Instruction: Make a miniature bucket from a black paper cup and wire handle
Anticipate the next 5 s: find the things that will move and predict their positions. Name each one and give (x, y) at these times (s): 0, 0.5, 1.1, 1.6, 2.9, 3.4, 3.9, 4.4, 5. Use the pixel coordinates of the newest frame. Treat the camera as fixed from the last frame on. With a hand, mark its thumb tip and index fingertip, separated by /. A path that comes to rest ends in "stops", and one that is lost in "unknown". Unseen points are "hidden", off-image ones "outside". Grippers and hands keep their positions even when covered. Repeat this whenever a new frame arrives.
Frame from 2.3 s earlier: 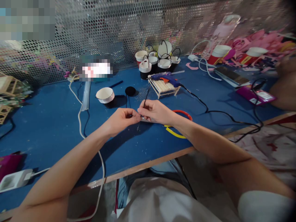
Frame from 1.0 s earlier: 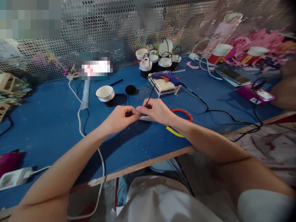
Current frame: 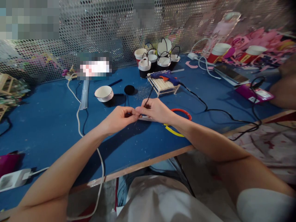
thin black-wrapped wire: (146, 104) (144, 102) (146, 101) (145, 100) (146, 100) (145, 100) (146, 100) (146, 99) (143, 99)

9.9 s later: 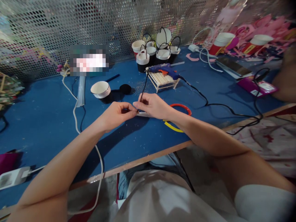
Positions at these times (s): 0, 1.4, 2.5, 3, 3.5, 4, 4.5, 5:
thin black-wrapped wire: (143, 90) (103, 86) (99, 82) stops
blue hot glue gun: (165, 71) (165, 71) (157, 83) (155, 88) (156, 88) (156, 88) (155, 88) (155, 85)
left hand: (138, 113)/(136, 116) (129, 98)/(129, 101) (121, 90)/(118, 96) (122, 92)/(120, 97) (122, 92)/(119, 98) (120, 91)/(119, 97) (119, 90)/(117, 96) (118, 89)/(116, 95)
right hand: (133, 104)/(140, 107) (144, 88)/(143, 89) (153, 96)/(154, 97) (151, 99)/(153, 99) (151, 98)/(151, 96) (151, 99)/(151, 96) (151, 98)/(151, 97) (152, 97)/(160, 102)

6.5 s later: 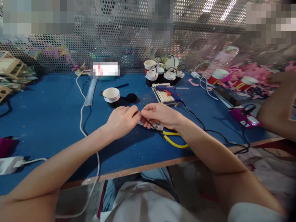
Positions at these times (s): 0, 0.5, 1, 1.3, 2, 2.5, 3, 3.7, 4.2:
thin black-wrapped wire: (151, 124) (149, 128) (150, 115) (151, 116) (157, 121) (165, 103) (165, 103) (167, 103) (165, 103)
left hand: (136, 114)/(135, 117) (137, 113)/(139, 114) (141, 115)/(140, 115) (137, 112)/(137, 112) (139, 113)/(139, 113) (142, 111)/(137, 108) (141, 109)/(138, 111) (142, 111)/(139, 113) (142, 112)/(140, 114)
right hand: (141, 110)/(144, 116) (142, 114)/(141, 110) (143, 117)/(144, 116) (145, 115)/(152, 116) (145, 115)/(145, 119) (154, 102)/(156, 107) (152, 106)/(155, 110) stops

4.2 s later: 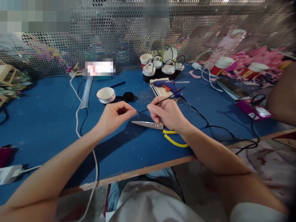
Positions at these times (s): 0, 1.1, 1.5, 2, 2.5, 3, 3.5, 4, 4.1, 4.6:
thin black-wrapped wire: (161, 101) (160, 101) (164, 101) (158, 102) (163, 104) (157, 104) (149, 110) (144, 115) (141, 113) (139, 119)
left hand: (137, 113)/(135, 115) (139, 115)/(137, 117) (136, 116)/(136, 116) (139, 116)/(138, 115) (136, 116)/(138, 118) (137, 116)/(139, 116) (138, 119)/(143, 116) (138, 118)/(142, 118) (137, 116)/(140, 116) (142, 120)/(142, 119)
right hand: (148, 105)/(153, 111) (150, 103)/(153, 109) (149, 105)/(153, 108) (148, 104)/(154, 110) (146, 107)/(150, 111) (147, 104)/(155, 113) (143, 112)/(151, 117) (147, 105)/(144, 117) (150, 107)/(145, 117) (142, 112)/(149, 121)

